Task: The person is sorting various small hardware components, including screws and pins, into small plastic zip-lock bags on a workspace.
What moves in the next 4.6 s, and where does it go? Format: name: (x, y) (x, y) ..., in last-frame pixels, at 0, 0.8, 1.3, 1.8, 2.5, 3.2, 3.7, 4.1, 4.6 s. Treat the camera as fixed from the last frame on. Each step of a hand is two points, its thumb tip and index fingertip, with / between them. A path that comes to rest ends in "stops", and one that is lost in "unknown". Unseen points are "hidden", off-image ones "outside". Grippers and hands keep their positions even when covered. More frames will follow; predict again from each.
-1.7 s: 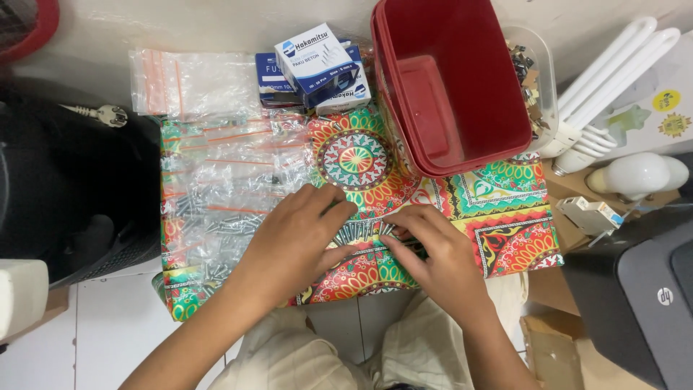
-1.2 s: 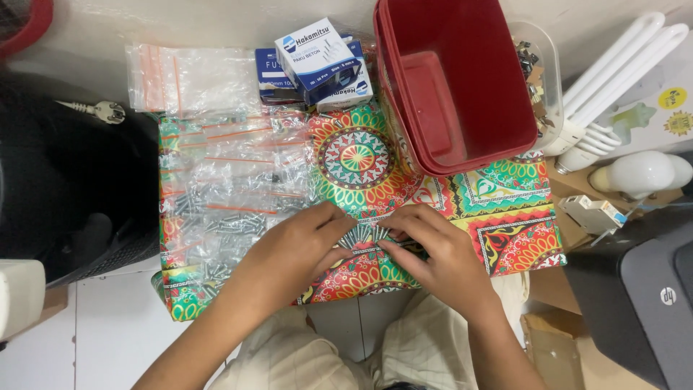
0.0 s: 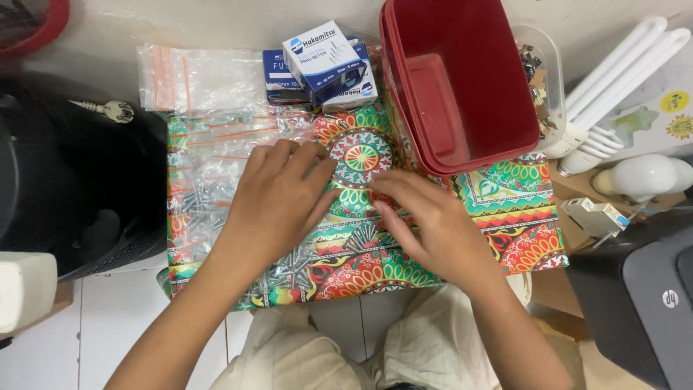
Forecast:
left hand: (336, 192)/(327, 170) (318, 149)/(310, 131) (315, 140)/(321, 125) (314, 143)/(315, 118) (309, 141)/(317, 134) (353, 209)/(359, 199) (357, 219)/(369, 196) (352, 218)/(375, 201) (350, 233)/(375, 227)
right hand: (377, 206)/(368, 188) (343, 132)/(326, 110) (339, 128)/(326, 125) (338, 131)/(321, 118) (343, 137)/(329, 128) (381, 217)/(361, 205) (409, 215)/(383, 199) (414, 211)/(392, 192) (404, 210)/(388, 195)

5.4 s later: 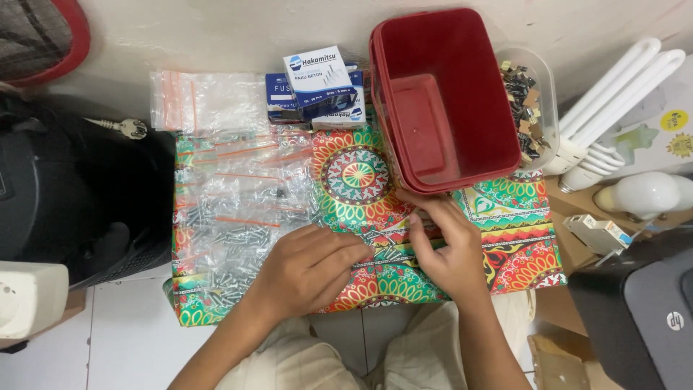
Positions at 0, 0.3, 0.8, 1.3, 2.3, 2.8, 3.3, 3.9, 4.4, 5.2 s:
small clear zip-lock bag: hidden hidden hidden (223, 101) (337, 206) (370, 218) (348, 208) (343, 209) (334, 206) (351, 226)
left hand: (352, 254)/(375, 250) (350, 246)/(376, 242) (249, 123)/(237, 103) (231, 99)/(236, 96) (289, 212)/(300, 183) (368, 255)/(344, 259) (360, 255)/(342, 254) (341, 238)/(350, 247) (329, 228)/(325, 259) (358, 255)/(359, 210)
right hand: (414, 214)/(401, 197) (395, 219)/(386, 187) (396, 233)/(378, 221) (401, 230)/(385, 220) (383, 226)/(385, 235) (367, 226)/(379, 237) (341, 243)/(362, 250) (352, 226)/(364, 237) (358, 225)/(348, 231) (381, 233)/(365, 230)

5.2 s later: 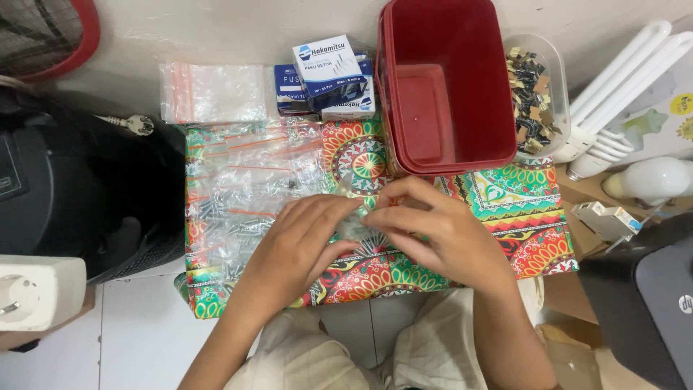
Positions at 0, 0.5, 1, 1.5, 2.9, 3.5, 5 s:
left hand: (360, 248)/(360, 202) (351, 243)/(362, 200) (352, 243)/(361, 197) (352, 244)/(361, 198) (349, 246)/(361, 204) (349, 246)/(361, 202) (344, 241)/(352, 193)
right hand: (383, 225)/(367, 222) (395, 229)/(381, 216) (399, 217)/(391, 213) (392, 219)/(385, 210) (393, 223)/(383, 215) (395, 212)/(391, 206) (372, 232)/(371, 229)

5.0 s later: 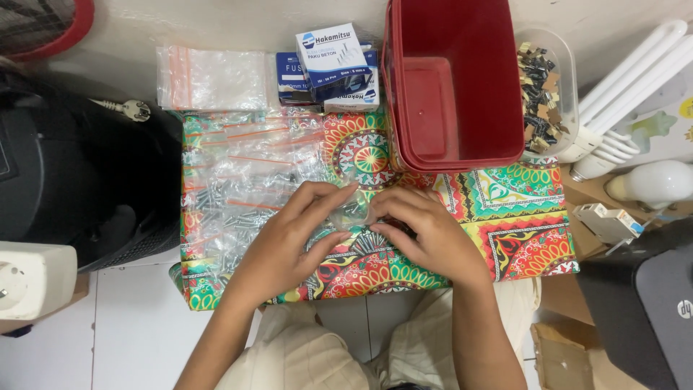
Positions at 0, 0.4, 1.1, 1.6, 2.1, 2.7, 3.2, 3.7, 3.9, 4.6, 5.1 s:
small clear zip-lock bag: (349, 212) (350, 211) (354, 218) (366, 228) (360, 219) stops
left hand: (346, 235)/(355, 186) (346, 236)/(356, 189) (353, 241)/(369, 194) (375, 255)/(384, 208) (370, 245)/(370, 199) stops
right hand: (374, 226)/(373, 223) (393, 211)/(395, 209) (420, 235)/(403, 224) (409, 234)/(404, 223) (406, 230)/(405, 218) (406, 244)/(408, 230) (400, 224)/(408, 208) (406, 216)/(401, 211) (414, 233)/(413, 211) (388, 224)/(380, 219) (404, 225)/(395, 203)

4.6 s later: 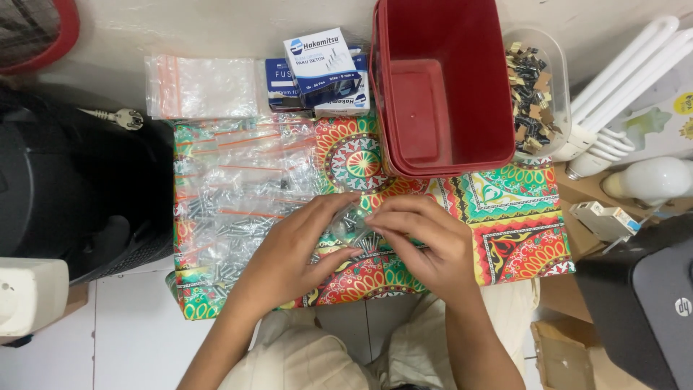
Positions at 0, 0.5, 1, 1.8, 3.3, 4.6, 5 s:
bunch of small steel nails: (368, 244) (368, 244) (368, 244) (368, 244) (368, 244) (361, 247) (354, 237)
right hand: (378, 227)/(370, 221) (395, 227)/(386, 205) (386, 228)/(392, 226) (387, 238)/(377, 222) (381, 246)/(384, 246) (373, 245)/(377, 236) (381, 222)/(393, 215)

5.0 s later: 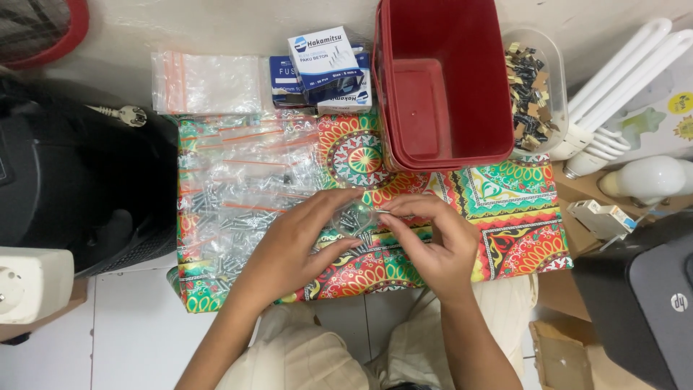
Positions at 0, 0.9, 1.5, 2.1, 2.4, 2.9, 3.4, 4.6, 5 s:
bunch of small steel nails: (357, 232) (350, 221) stops
right hand: (383, 218)/(395, 211) (358, 259)/(355, 252) (393, 218)/(394, 199) (372, 244)/(373, 233) (387, 223)/(406, 206) (383, 224)/(382, 226) (372, 238)/(375, 241) (371, 239)/(377, 239) (366, 227)/(388, 187)

